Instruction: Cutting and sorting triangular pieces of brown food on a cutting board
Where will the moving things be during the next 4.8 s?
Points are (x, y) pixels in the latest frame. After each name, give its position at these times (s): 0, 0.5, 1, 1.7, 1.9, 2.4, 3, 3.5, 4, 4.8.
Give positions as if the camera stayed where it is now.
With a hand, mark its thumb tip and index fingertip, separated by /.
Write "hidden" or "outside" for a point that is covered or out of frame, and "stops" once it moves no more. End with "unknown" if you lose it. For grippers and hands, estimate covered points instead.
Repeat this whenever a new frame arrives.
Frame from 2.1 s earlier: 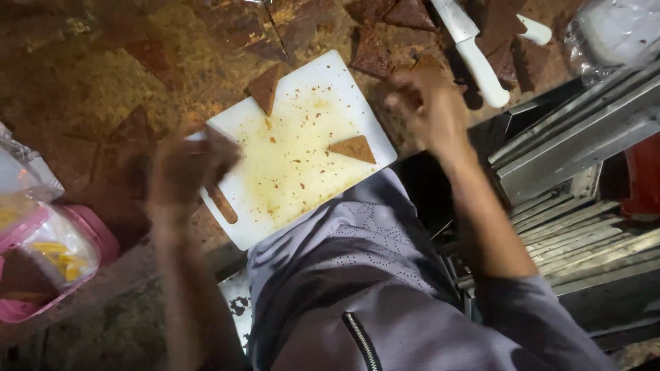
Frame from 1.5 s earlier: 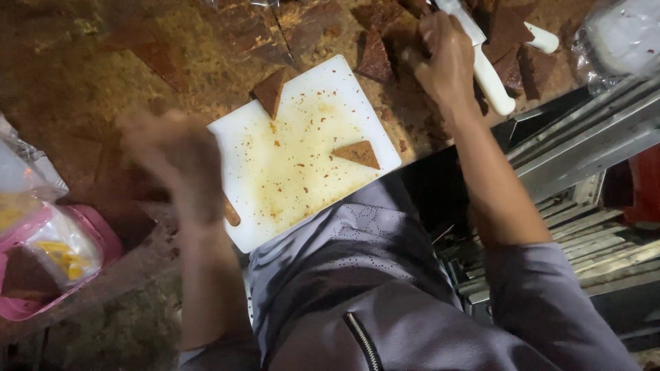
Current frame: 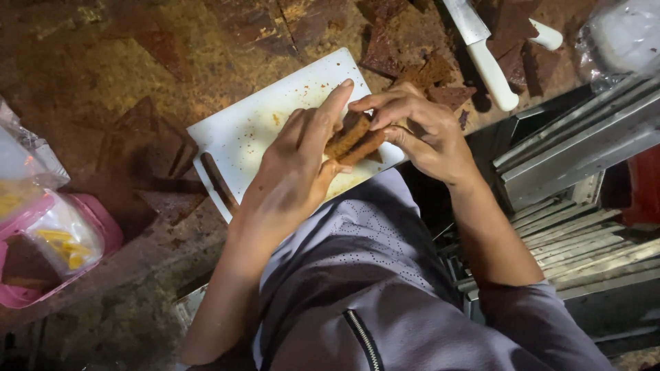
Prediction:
white-handled knife: (476, 44) (476, 44) (476, 44) (476, 44) (476, 44) (476, 44) (484, 44) (477, 84) (346, 152) (376, 189)
brown cake triangle: (346, 136) (285, 123) (294, 127) (331, 131) (337, 141) (252, 148) (259, 146) stops
brown cake triangle: (364, 146) (342, 104) stops
brown cake triangle: hidden hidden hidden (356, 134) (359, 147) (344, 156) (349, 166) (351, 156) (341, 154) (337, 159)
left hand: (335, 167)/(344, 86) (283, 140)/(275, 104) (285, 145)/(278, 121) (330, 151)/(335, 110) (329, 165)/(338, 118) (320, 166)/(306, 130) (320, 167)/(340, 152) (348, 163)/(333, 146) (347, 162)/(333, 154) (346, 159)/(335, 154)
right hand: (383, 132)/(373, 125) (360, 101)/(355, 97) outside (370, 131)/(363, 117) (369, 136)/(363, 123) (360, 165)/(358, 145) (452, 98)/(456, 53) (458, 118)/(470, 104) (374, 195)/(378, 181) (421, 251)/(418, 215)

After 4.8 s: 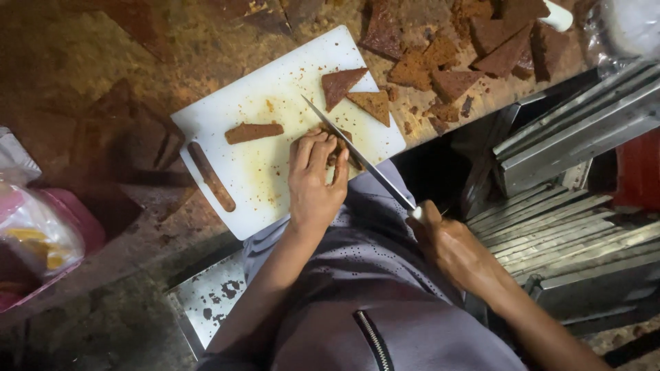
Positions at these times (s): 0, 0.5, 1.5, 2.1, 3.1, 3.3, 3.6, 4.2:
white-handled knife: (379, 177) (368, 168) (365, 119) stops
brown cake triangle: (340, 85) (340, 85) (340, 85) (340, 85) (343, 43) (352, 54) (383, 78) (401, 83)
brown cake triangle: (342, 146) (345, 149) (324, 162) (350, 156) (337, 157) stops
brown cake triangle: (454, 83) (454, 83) (451, 84) (438, 114) (453, 80) (435, 72) (397, 78) (414, 87)
left hand: (349, 145)/(337, 140) (346, 149)/(335, 143) (309, 169)/(294, 135) (327, 162)/(315, 138) (331, 68)/(325, 43) (339, 73)/(332, 54) (372, 92)/(370, 72) (387, 105)/(384, 76)
right hand: (424, 240)/(420, 203) (414, 228)/(417, 208) (445, 109)/(460, 67) (445, 146)/(447, 104) (452, 99)/(466, 68) (445, 87)/(449, 63) (415, 87)/(409, 57) (420, 90)/(411, 57)

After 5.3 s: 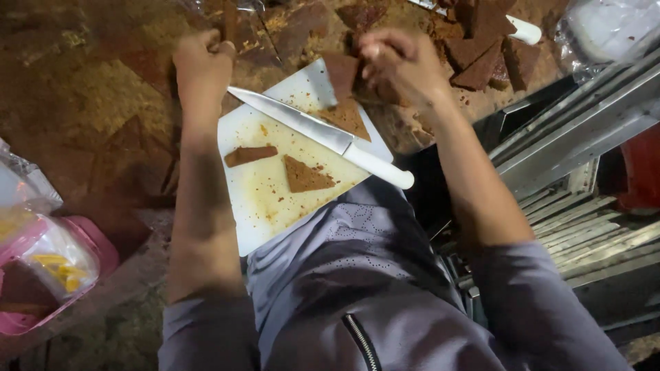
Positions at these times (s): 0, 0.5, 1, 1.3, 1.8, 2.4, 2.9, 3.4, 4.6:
white-handled knife: (330, 137) (330, 137) (330, 137) (330, 137) (330, 137) (330, 137) (330, 137) (317, 132) (340, 155)
brown cake triangle: (229, 23) (232, 32) (235, 40) stops
brown cake triangle: (342, 74) (328, 70) stops
brown cake triangle: hidden hidden hidden (370, 101) (301, 131) (270, 170) (265, 191) (253, 185) (317, 152)
glossy brown cake triangle: hidden hidden hidden hidden hidden (367, 113) (327, 166) (312, 156) (312, 156)
left hand: (230, 43)/(215, 26) (308, 65)/(301, 34) (381, 68)/(361, 14) (367, 103)/(368, 85) (289, 137)/(286, 111) (266, 187)/(262, 168) (266, 201)/(254, 184) (260, 197)/(242, 178) (318, 155)/(307, 137)
right hand: (372, 51)/(368, 47) (382, 24)/(379, 9) (404, 37)/(417, 18) (399, 45)/(393, 40) (408, 52)/(411, 42) (390, 114)/(390, 96) (356, 147)/(346, 132) (361, 163)/(348, 135) (370, 199)/(373, 181)

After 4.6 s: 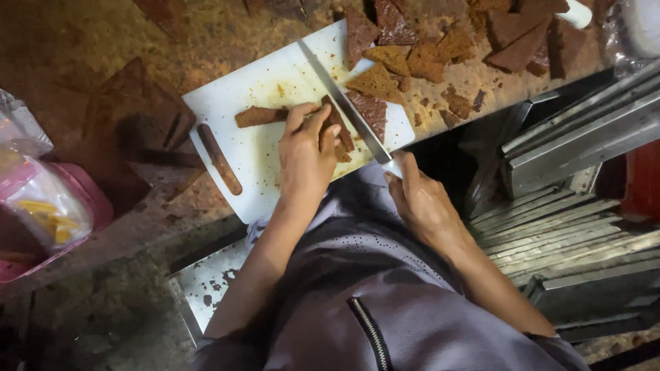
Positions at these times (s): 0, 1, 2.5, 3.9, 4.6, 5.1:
white-handled knife: (363, 129) (320, 96) stops
brown cake triangle: (336, 124) (319, 135) (396, 157) (358, 111) (346, 151) (323, 187)
glossy brown cake triangle: (369, 111) (362, 107) (404, 162) (361, 122) (320, 187) (318, 272)
clear plastic bag with yellow label: hidden hidden hidden (52, 198) (87, 201) (232, 152)
left hand: (337, 126)/(328, 105) (314, 148)/(303, 122) (255, 279)/(242, 268) (55, 213)/(39, 201) (64, 186)/(64, 161) (242, 134)/(241, 136)
right hand: (387, 180)/(392, 161) (367, 120)/(377, 91) (408, 156)/(403, 131) (389, 109)/(387, 109) (370, 149)/(351, 128) (339, 178)/(302, 122)

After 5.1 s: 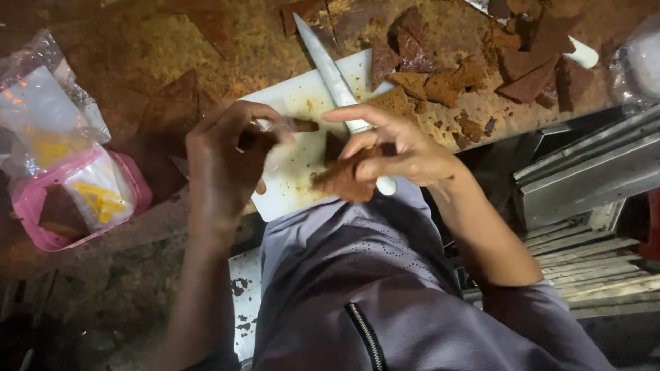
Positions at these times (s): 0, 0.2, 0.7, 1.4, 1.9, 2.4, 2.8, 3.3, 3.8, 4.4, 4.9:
brown cake triangle: (294, 15) (294, 15) (294, 15) (294, 15) (294, 15) (312, 19) (326, 21) (341, 23) (363, 25) (397, 181) (439, 94)
brown cake triangle: (345, 180) (351, 150) (357, 149) (371, 139) hidden hidden hidden hidden hidden hidden hidden
glossy brown cake triangle: (356, 175) (365, 146) (365, 144) (375, 135) hidden hidden hidden hidden hidden hidden hidden
clear plastic bag with yellow label: (270, 144) (256, 133) (294, 120) (325, 118) (303, 108) hidden hidden hidden hidden hidden hidden
clear plastic bag with yellow label: hidden hidden hidden hidden hidden hidden (94, 173) (97, 175) (96, 177) (100, 193) (86, 198)
left hand: (281, 130)/(280, 130) (294, 141)/(301, 128) (334, 166)/(345, 113) (351, 165)/(361, 119) (352, 177)/(382, 148) (94, 186)/(69, 185) (125, 196)/(102, 175) (102, 197)/(87, 198) (107, 207)/(106, 178) (81, 214)/(85, 222) (54, 193)/(70, 212)
right hand: (360, 173)/(332, 123) (382, 140)/(369, 132) (371, 137)/(365, 134) (377, 143)/(375, 128) (347, 152)/(324, 124) (331, 18)/outside (355, 3)/outside (351, 41)/(350, 2) (384, 41)/(368, 29) (408, 191)/(397, 182) (438, 111)/(441, 93)

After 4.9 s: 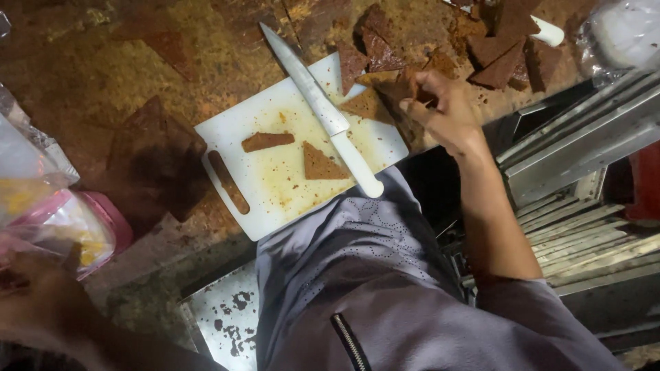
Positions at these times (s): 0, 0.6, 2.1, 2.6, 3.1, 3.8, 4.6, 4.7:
brown cake triangle: (266, 141) (259, 125) (276, 125) stops
brown cake triangle: (402, 91) (269, 109) (253, 58) (301, 66) (420, 43) (420, 43) hidden hidden
clear plastic bag with yellow label: (52, 242) (102, 172) (144, 149) (154, 163) (187, 144) (190, 136) (200, 133) (202, 135)
left hand: (13, 243)/(35, 260) (94, 193)/(106, 163) (136, 178)/(141, 139) (150, 187)/(163, 197) (184, 171)/(184, 172) (180, 171)/(187, 128) (207, 152)/(203, 189) (216, 148)/(217, 148)
right hand: (404, 107)/(405, 89) (276, 126)/(274, 106) (270, 62)/(272, 36) (289, 42)/(290, 40) (501, 9)/outside (446, 38)/outside (416, 46)/(432, 17) (416, 43)/(427, 21)

